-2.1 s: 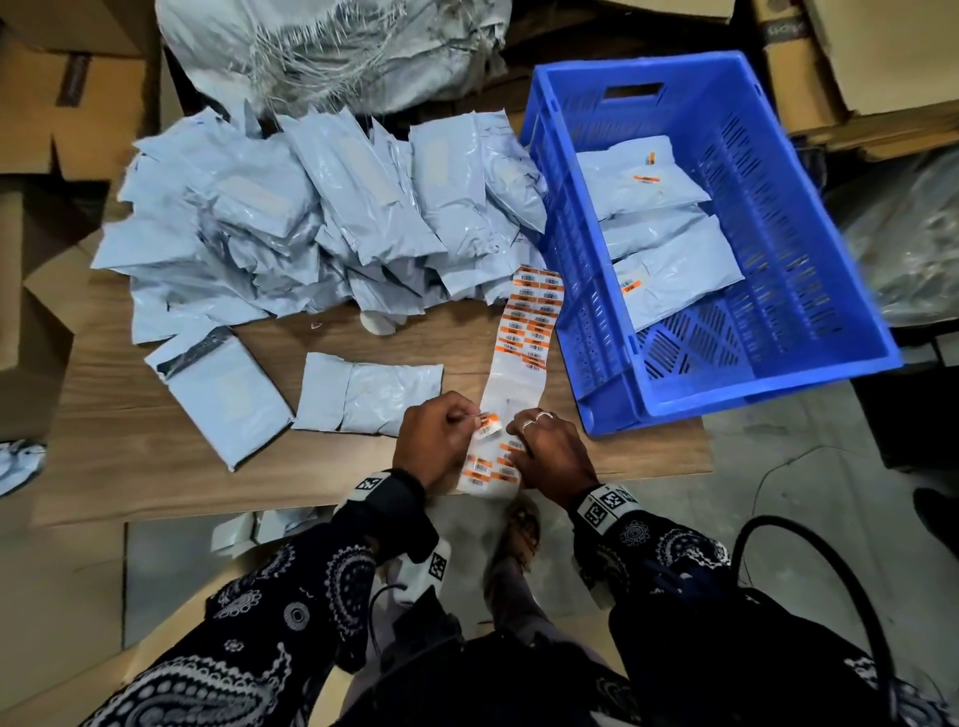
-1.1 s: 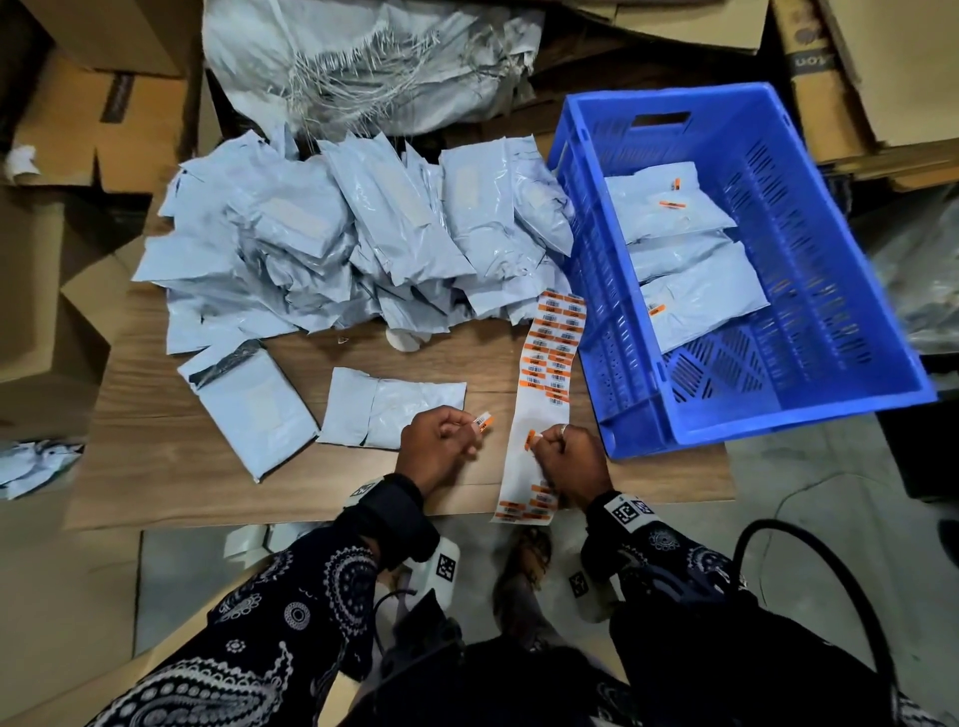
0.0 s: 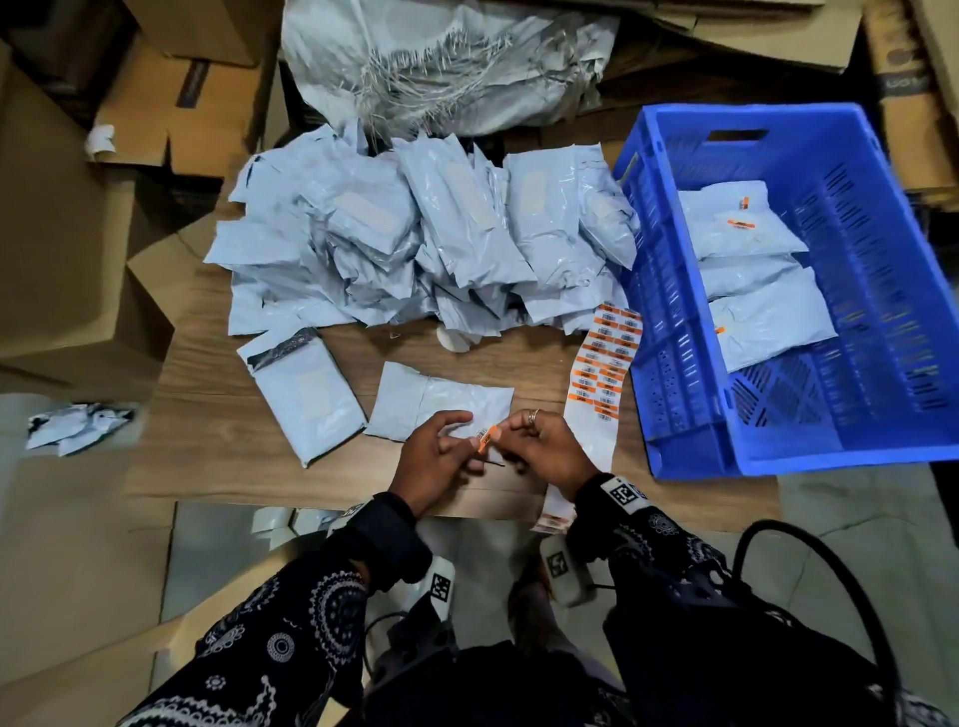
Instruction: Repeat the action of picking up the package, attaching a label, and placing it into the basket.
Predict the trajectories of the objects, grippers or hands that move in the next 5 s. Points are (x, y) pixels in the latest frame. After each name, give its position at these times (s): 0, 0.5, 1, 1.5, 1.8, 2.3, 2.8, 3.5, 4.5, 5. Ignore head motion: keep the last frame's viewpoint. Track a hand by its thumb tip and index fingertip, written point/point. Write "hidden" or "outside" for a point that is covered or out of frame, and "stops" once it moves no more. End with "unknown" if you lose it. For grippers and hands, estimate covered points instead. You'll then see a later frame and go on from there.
small white mailer package: (437, 409) (434, 413) (438, 412) (439, 413) (438, 414) (432, 422) (443, 355) (769, 284) (770, 311) (770, 311)
orange barcode label: (487, 439) (442, 412) (442, 411) (442, 414) (442, 414) (429, 427) (422, 390) (815, 264) (761, 292) (741, 302)
left hand: (476, 439)/(469, 420) (419, 418)/(426, 413) (442, 424)/(427, 406) (443, 433)/(423, 409) (436, 439)/(424, 413) (410, 440)/(405, 461) (411, 360)/(386, 358) (574, 312)/(582, 302) (538, 308)/(539, 295) (306, 373)/(298, 365)
right hand: (494, 429)/(497, 437) (458, 405)/(459, 413) (451, 387)/(467, 394) (446, 385)/(467, 394) (461, 382)/(471, 391) (455, 407)/(456, 402) (461, 384)/(456, 345) (836, 276)/(843, 283) (759, 208)/(767, 220) (443, 338)/(449, 347)

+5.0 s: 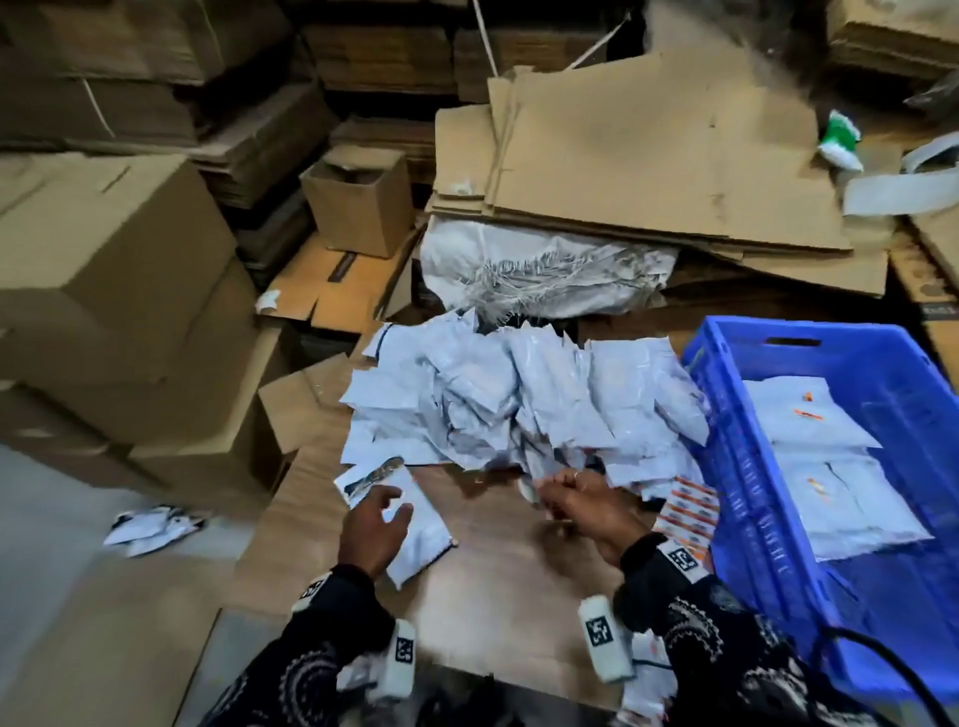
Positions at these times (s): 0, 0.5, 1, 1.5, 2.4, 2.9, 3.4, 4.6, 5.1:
white mailer package with black strip: (399, 517) (427, 540) (519, 580) (524, 556) (520, 557) (522, 555) (518, 555) (526, 557) (571, 557)
strip of orange barcode labels: (671, 570) (671, 570) (671, 570) (671, 570) (669, 593) stops
orange barcode label: (661, 636) (661, 636) (661, 636) (661, 636) (663, 637) (620, 581) (529, 546) (533, 547) (576, 541)
left hand: (408, 506)/(402, 498) (436, 594)/(439, 575) (482, 614)/(506, 574) (507, 596)/(508, 548) (625, 663)/(638, 616) (565, 592)/(561, 570) (500, 590)/(506, 546) (487, 573)/(475, 523) (540, 539)/(544, 524)
right hand: (537, 490)/(543, 499) (475, 572)/(488, 571) (579, 583)/(567, 577) (644, 566)/(628, 559) (669, 643)/(666, 638) (629, 583)/(625, 577) (530, 543)/(534, 550) (573, 549)/(593, 548) (625, 519)/(619, 518)

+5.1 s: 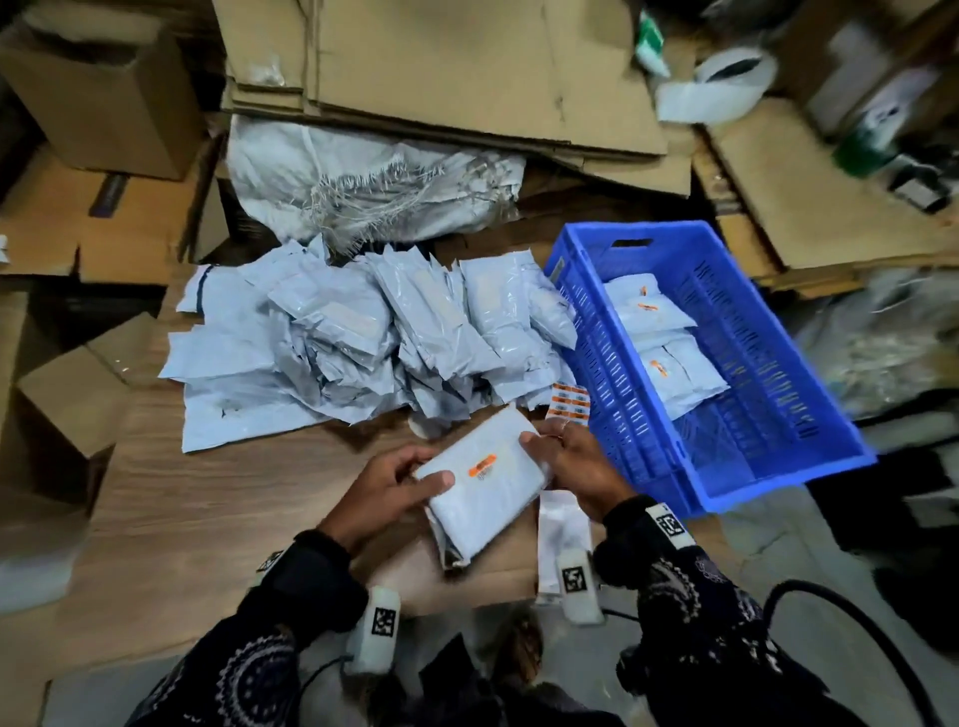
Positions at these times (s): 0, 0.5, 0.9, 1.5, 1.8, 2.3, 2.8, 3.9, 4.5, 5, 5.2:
white mailer package with black strip: (479, 484) (625, 361) (685, 312) (630, 290) (638, 289) stops
long white mailer package: (432, 312) (432, 312) (432, 312) (432, 312) (432, 312) (432, 312) (433, 315) (431, 512) stops
orange barcode label: (482, 468) (646, 335) (700, 299) (633, 281) (629, 282) stops
left hand: (448, 477)/(449, 460) (611, 340)/(599, 339) (613, 347)/(621, 344) (584, 375)/(595, 366) (607, 337)/(611, 333) (517, 361)/(522, 361) (315, 462)/(328, 455) (409, 545)/(407, 509) (408, 544)/(383, 512) (541, 578)/(552, 553) (534, 553)/(542, 527)
right hand: (524, 435)/(517, 435) (680, 351)/(675, 352) (724, 316)/(725, 320) (649, 290)/(651, 294) (660, 273)/(667, 275) (528, 316)/(534, 321) (441, 341)/(461, 314) (440, 572)/(441, 512) (445, 552)/(439, 492) (595, 561)/(584, 541) (596, 560)/(579, 528)

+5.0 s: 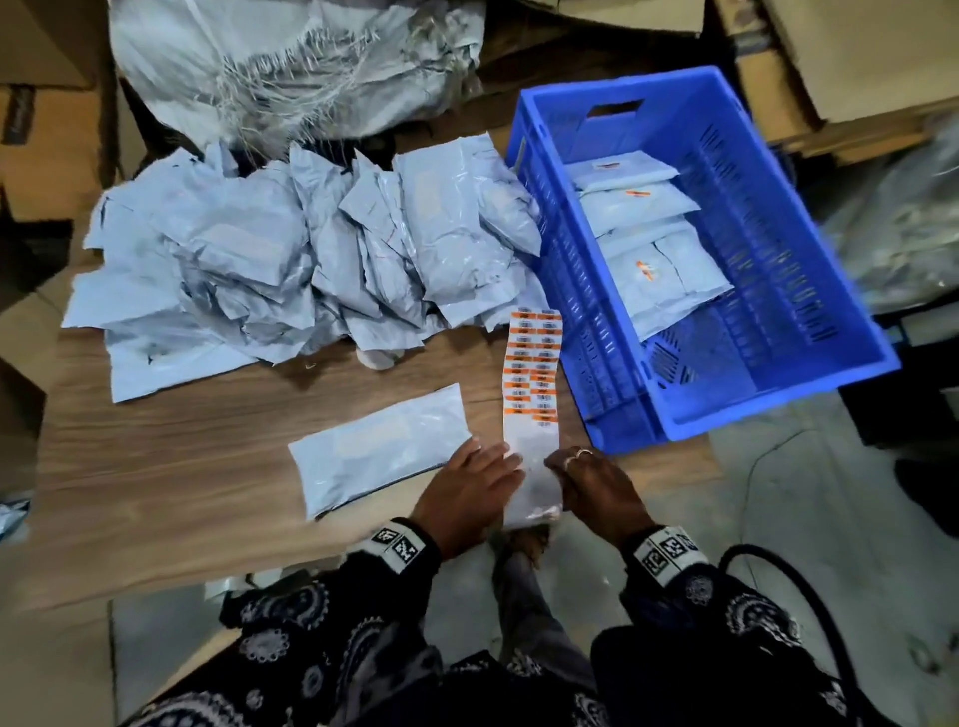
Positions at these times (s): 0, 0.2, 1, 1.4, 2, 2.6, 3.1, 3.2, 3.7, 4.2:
strip of orange barcode labels: (530, 417) (525, 403) (522, 396) (522, 395) (524, 395) (530, 405) stops
orange barcode label: hidden hidden hidden hidden (539, 456) (495, 441) (473, 439) (472, 439) (493, 414) (446, 421)
left hand: (495, 510)/(511, 482) (494, 482)/(506, 454) (495, 444)/(517, 410) (496, 448)/(515, 412) (492, 449)/(514, 411) (487, 426)/(490, 428) (466, 431)/(462, 435) (464, 430)/(460, 436) (432, 425)/(433, 432) (354, 449)/(359, 434)
right hand: (561, 487)/(550, 467) (563, 485)/(546, 453) (535, 458)/(528, 435) (534, 461)/(532, 445) (545, 454)/(539, 447) (505, 434)/(505, 432) (486, 430)/(481, 432) (488, 431)/(482, 432) (505, 413)/(503, 415) (462, 417)/(457, 424)

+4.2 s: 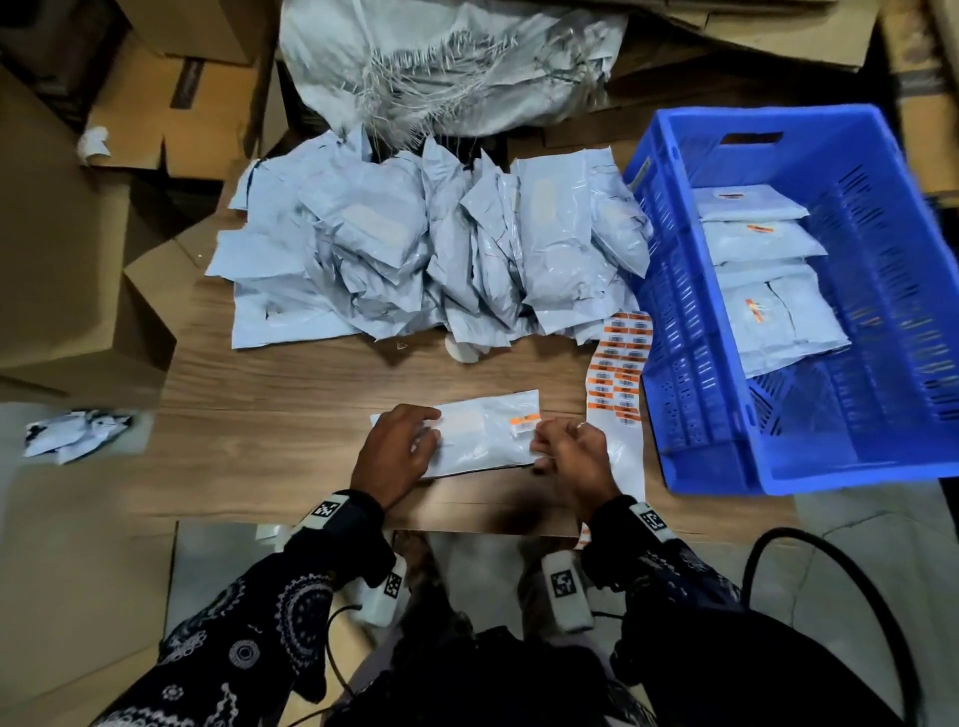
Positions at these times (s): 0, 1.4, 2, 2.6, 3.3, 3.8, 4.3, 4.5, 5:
long white mailer package: (460, 435) (451, 438) (486, 454) (884, 260) outside (798, 407) (809, 425) stops
orange barcode label: (524, 424) (457, 421) (504, 429) (850, 210) (789, 339) (769, 381) (768, 405) stops
left hand: (435, 433)/(440, 420) (420, 465)/(396, 411) (434, 417)/(445, 410) (716, 228)/(766, 211) (825, 269)/(862, 259) (625, 303)/(634, 284) (571, 329)/(579, 314) (544, 312)/(553, 301) (404, 321)/(421, 310)
right hand: (541, 424)/(535, 429) (506, 413)/(519, 413) (513, 420)/(533, 413) (868, 238)/(819, 241) (880, 285)/(874, 288) (790, 375)/(785, 374) (760, 342)/(767, 321) (761, 254)/(775, 258) (539, 276)/(571, 279)

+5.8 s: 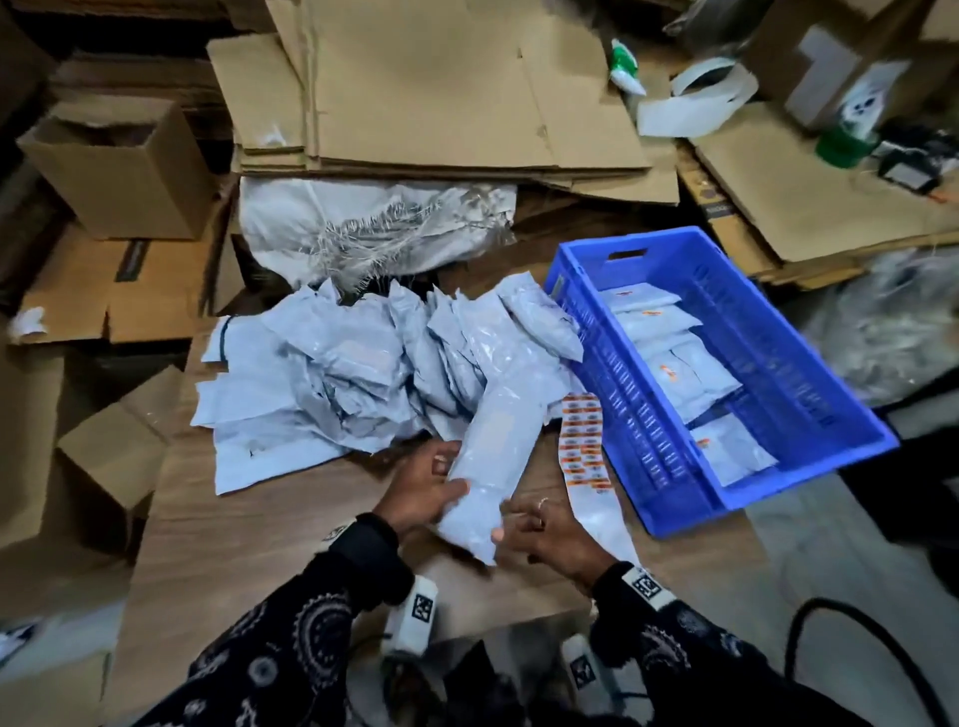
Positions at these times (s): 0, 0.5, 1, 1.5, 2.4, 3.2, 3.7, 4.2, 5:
narrow white mailer package: (491, 465) (471, 496) (459, 507) (459, 507) (459, 507) (459, 507) (459, 507) (461, 504) (460, 512)
strip of orange barcode labels: (590, 483) (591, 498) (585, 489) (584, 488) (587, 465) (591, 474) (591, 471) (584, 464) (584, 464)
orange barcode label: hidden hidden hidden hidden (609, 508) (634, 483) (628, 495) (566, 480) hidden
left hand: (468, 489)/(460, 459) (460, 513)/(459, 481) (575, 578)/(568, 559) (568, 582)/(575, 563) (577, 510)/(574, 488) (575, 537)/(583, 519) (575, 551)/(583, 513) (526, 539)/(529, 519) (439, 553)/(451, 518)
right hand: (496, 532)/(501, 517) (635, 607)/(610, 564) (605, 569)/(594, 545) (604, 563)/(597, 549) (607, 512)/(603, 495) (643, 479)/(639, 478) (629, 497)/(625, 486) (573, 483)/(569, 484) (468, 492)/(478, 475)

